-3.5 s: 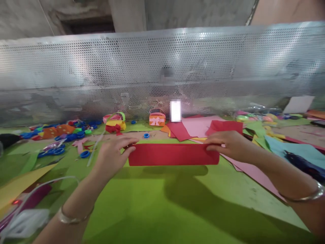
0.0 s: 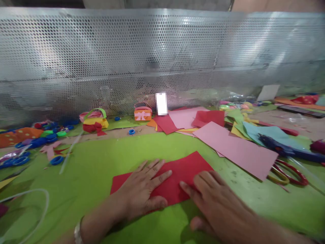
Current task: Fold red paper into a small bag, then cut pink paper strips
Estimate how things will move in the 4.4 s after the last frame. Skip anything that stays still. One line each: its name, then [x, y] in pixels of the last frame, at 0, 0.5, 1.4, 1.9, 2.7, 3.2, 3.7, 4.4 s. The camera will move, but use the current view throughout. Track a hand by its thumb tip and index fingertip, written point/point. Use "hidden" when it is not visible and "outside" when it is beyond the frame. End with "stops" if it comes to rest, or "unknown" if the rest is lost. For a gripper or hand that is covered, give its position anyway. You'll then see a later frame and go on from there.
red paper sheet: [170, 183] [170, 181] [166, 183] [166, 187] [160, 178] [179, 166] [163, 184] [161, 193]
left hand: [168, 205]/[171, 172] [172, 204]/[172, 171] [172, 206]/[172, 168] outside/[159, 199] [124, 205]/[128, 201] [169, 159]/[175, 168] [153, 180]/[150, 191] [125, 220]/[137, 208]
right hand: [187, 226]/[184, 185] [213, 224]/[205, 185] [179, 172]/[178, 176] [180, 174]/[180, 178] [182, 183]/[182, 189] [186, 148]/[188, 160] [192, 142]/[189, 145] [204, 177]/[181, 179]

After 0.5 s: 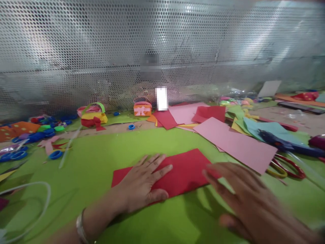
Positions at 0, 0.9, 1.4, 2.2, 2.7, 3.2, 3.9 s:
red paper sheet: [170, 176] [166, 178] [166, 182] [160, 173] [179, 161] [164, 178] [162, 187]
left hand: [172, 197]/[172, 166] [172, 199]/[172, 163] outside/[159, 193] [124, 200]/[129, 196] [170, 154]/[175, 163] [154, 175]/[151, 185] [126, 214]/[138, 202]
right hand: [212, 215]/[204, 179] [178, 168]/[178, 171] [180, 169]/[180, 173] [182, 178]/[182, 183] [186, 143]/[188, 156] [192, 138]/[189, 141] [203, 172]/[181, 173]

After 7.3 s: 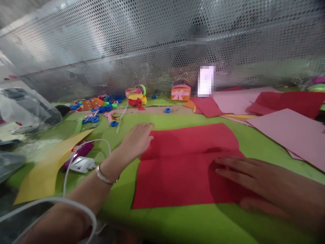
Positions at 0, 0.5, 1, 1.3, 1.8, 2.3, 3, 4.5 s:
red paper sheet: [190, 159] [195, 153] [191, 148] [192, 149] [191, 153] [190, 154] stops
left hand: [152, 136]/[155, 129] [167, 187]/[170, 178] [154, 159]/[156, 161] [154, 155]/[154, 163] [152, 158]/[152, 164] [152, 159]/[151, 164] [151, 161]/[150, 163] [186, 194]/[182, 165]
right hand: [234, 197]/[212, 173] [245, 176]/[232, 179] [232, 156]/[235, 162] [231, 152]/[238, 162] [232, 158]/[247, 165] [231, 156]/[245, 164] [232, 153]/[243, 163] unknown

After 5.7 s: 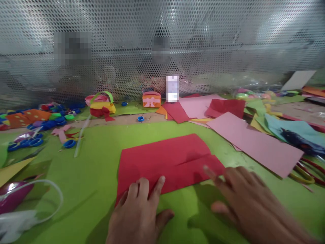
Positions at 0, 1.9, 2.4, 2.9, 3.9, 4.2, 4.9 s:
red paper sheet: [165, 165] [168, 166] [169, 167] [169, 167] [162, 197] [162, 188] [155, 190]
right hand: [212, 200]/[208, 173] [203, 206]/[196, 176] [202, 206]/[195, 176] [203, 205]/[194, 174] unknown

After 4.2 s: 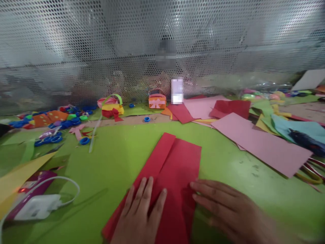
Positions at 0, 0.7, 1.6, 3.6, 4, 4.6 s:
red paper sheet: [168, 182] [161, 182] [175, 196] [170, 193] stops
left hand: outside/[166, 192] [142, 197]/[157, 176] [125, 229]/[133, 220] unknown
right hand: [207, 215]/[188, 197] [235, 202]/[213, 188] [237, 218]/[221, 209] [209, 177]/[217, 188] [210, 180]/[216, 183] [211, 182]/[214, 189]

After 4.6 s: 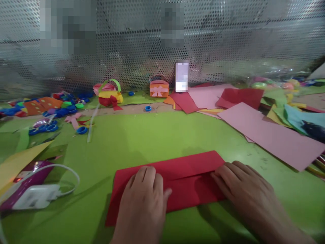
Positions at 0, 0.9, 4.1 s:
left hand: [162, 188]/[157, 190] [166, 191]/[178, 170] [153, 193]/[147, 167]
right hand: [216, 174]/[217, 180] [210, 191]/[201, 183] [210, 210]/[204, 173]

